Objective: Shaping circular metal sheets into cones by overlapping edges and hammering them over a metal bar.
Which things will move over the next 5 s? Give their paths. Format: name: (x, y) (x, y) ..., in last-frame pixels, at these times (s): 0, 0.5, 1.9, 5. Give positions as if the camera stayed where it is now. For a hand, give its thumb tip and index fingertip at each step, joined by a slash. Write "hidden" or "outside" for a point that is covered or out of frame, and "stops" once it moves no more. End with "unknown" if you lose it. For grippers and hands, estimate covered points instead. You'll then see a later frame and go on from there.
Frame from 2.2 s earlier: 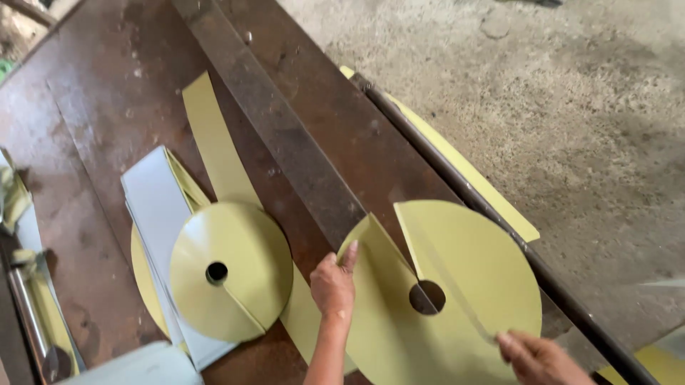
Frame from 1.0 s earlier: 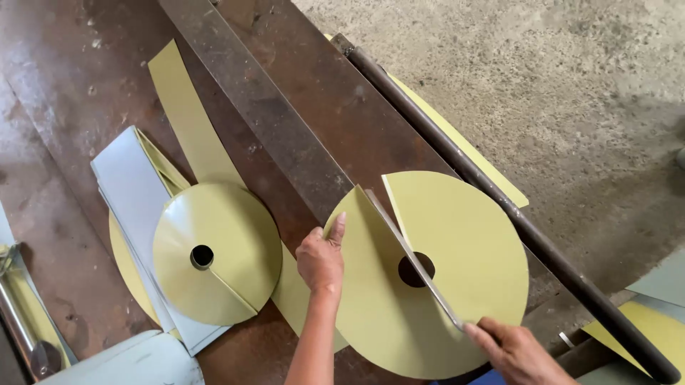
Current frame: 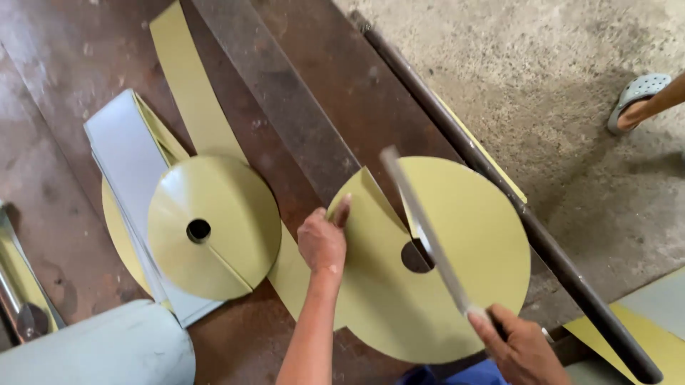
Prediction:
flat steel beater bar with black handle: (442, 262) (451, 252) (426, 262) hidden
right hand: (474, 316)/(487, 330) (468, 315)/(478, 327) (459, 319)/(472, 338) unknown

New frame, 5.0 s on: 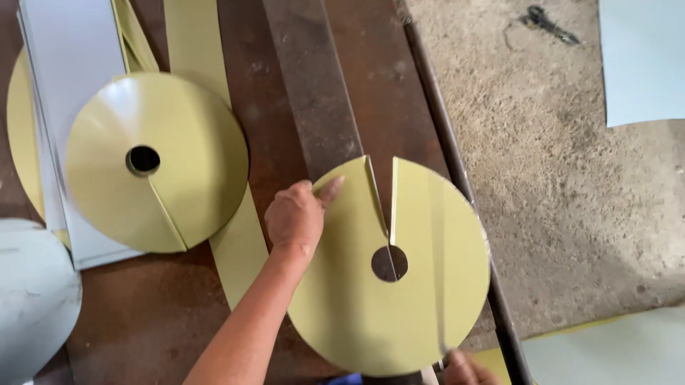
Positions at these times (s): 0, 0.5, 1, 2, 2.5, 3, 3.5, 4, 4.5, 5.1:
yellow and grey slit sheet-metal disc with center hole: (390, 264) (390, 261) (390, 263) (391, 267) (392, 264) (392, 265) (373, 321) (430, 309) (433, 254) (460, 308)
flat steel beater bar with black handle: hidden hidden hidden (396, 284) (445, 274) (406, 262) (493, 252) outside stops
left hand: (339, 181)/(309, 208) (339, 177)/(309, 203) (341, 179)/(312, 209) (340, 181)/(310, 210) (342, 179)/(312, 208) (343, 179)/(312, 205) (283, 256)/(247, 288) outside outside/(404, 373) outside/(407, 372)

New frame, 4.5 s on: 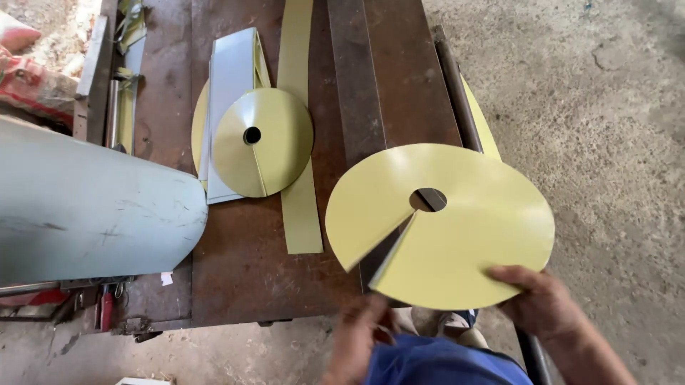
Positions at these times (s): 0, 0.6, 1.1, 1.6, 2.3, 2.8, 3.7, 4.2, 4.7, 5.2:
yellow and grey slit sheet-metal disc with center hole: (437, 216) (439, 243) (441, 242) (455, 247) (382, 267) (394, 255) (412, 219) (356, 288) (294, 263) (287, 237)
left hand: (384, 304)/(397, 307) (377, 286)/(386, 281) (394, 300)/(407, 301) (374, 297)/(399, 302) (283, 259)/(306, 255) (283, 252)/(304, 249) (300, 245)/(316, 243) (269, 319)/(285, 306) (236, 277)/(243, 275) (272, 262)/(244, 248)
right hand: (497, 272)/(480, 260) (490, 305)/(483, 277) (485, 305)/(486, 271) (483, 297)/(481, 272) (477, 213)/(444, 232) (488, 200)/(476, 207) (517, 146)/(477, 163) (428, 240)/(417, 232) (337, 261)/(351, 244) (328, 272)/(343, 226)

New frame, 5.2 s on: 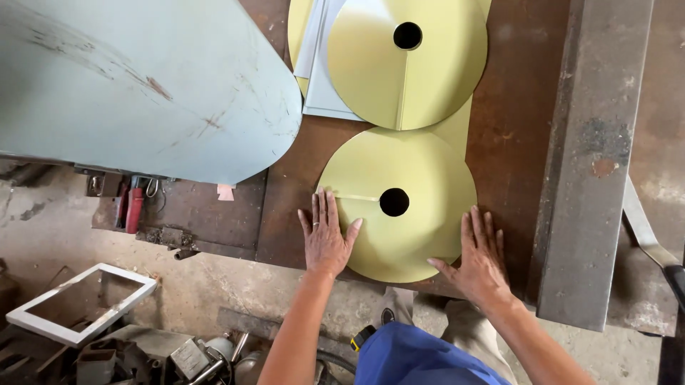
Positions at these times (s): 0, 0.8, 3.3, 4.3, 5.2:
yellow and grey slit sheet-metal disc with center hole: (396, 203) (387, 135) stops
left hand: (360, 222)/(327, 192) (377, 243)/(346, 218) unknown
right hand: (430, 261)/(469, 213) (454, 304)/(478, 262) unknown

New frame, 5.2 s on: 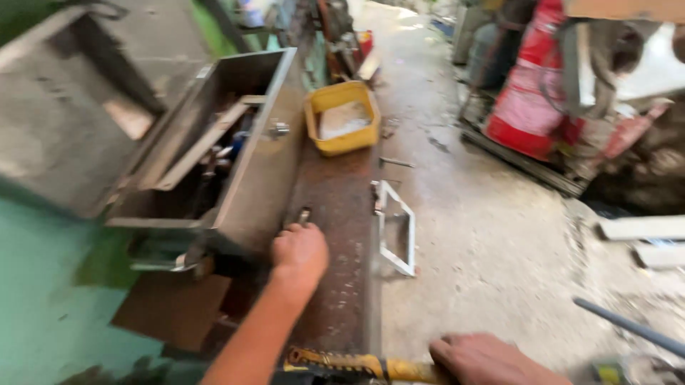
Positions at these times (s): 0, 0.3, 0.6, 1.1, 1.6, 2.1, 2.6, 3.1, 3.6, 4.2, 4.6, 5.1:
hammer with worn yellow handle: (385, 369) outside outside outside outside outside outside outside hidden outside outside outside
left hand: (309, 238)/(304, 235) (307, 242)/(291, 225) (381, 349)/(389, 330) outside outside unknown

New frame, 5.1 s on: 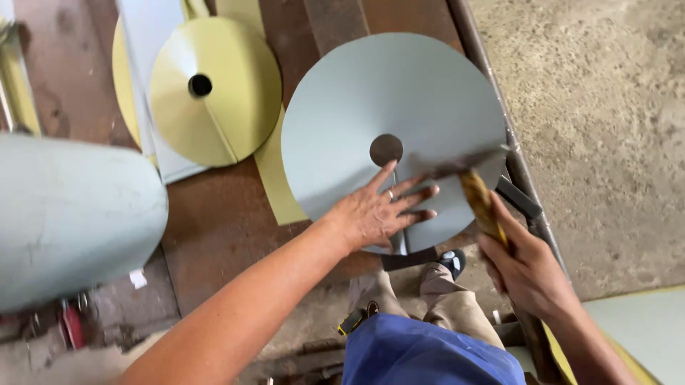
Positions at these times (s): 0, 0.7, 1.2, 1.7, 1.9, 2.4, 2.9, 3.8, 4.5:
yellow and grey slit sheet-metal disc with center hole: (392, 144) (392, 155) stops
hammer with worn yellow handle: (489, 219) (441, 319) (451, 310) (432, 253) (457, 315) (432, 339) (445, 339) (440, 332) (432, 323)
left hand: (391, 238)/(436, 214) (380, 267)/(431, 226) (382, 259)/(417, 233) (379, 269)/(416, 239) (377, 267)/(418, 238) (379, 265)/(418, 239) (378, 268)/(419, 239) (379, 267)/(419, 237) (378, 256)/(418, 232)
right hand: (487, 246)/(494, 201) (432, 342)/(448, 313) (449, 330)/(460, 302) (427, 269)/(441, 239) (437, 346)/(468, 309) (417, 359)/(435, 338) (462, 365)/(459, 330) (430, 345)/(446, 351) (420, 339)/(439, 353)

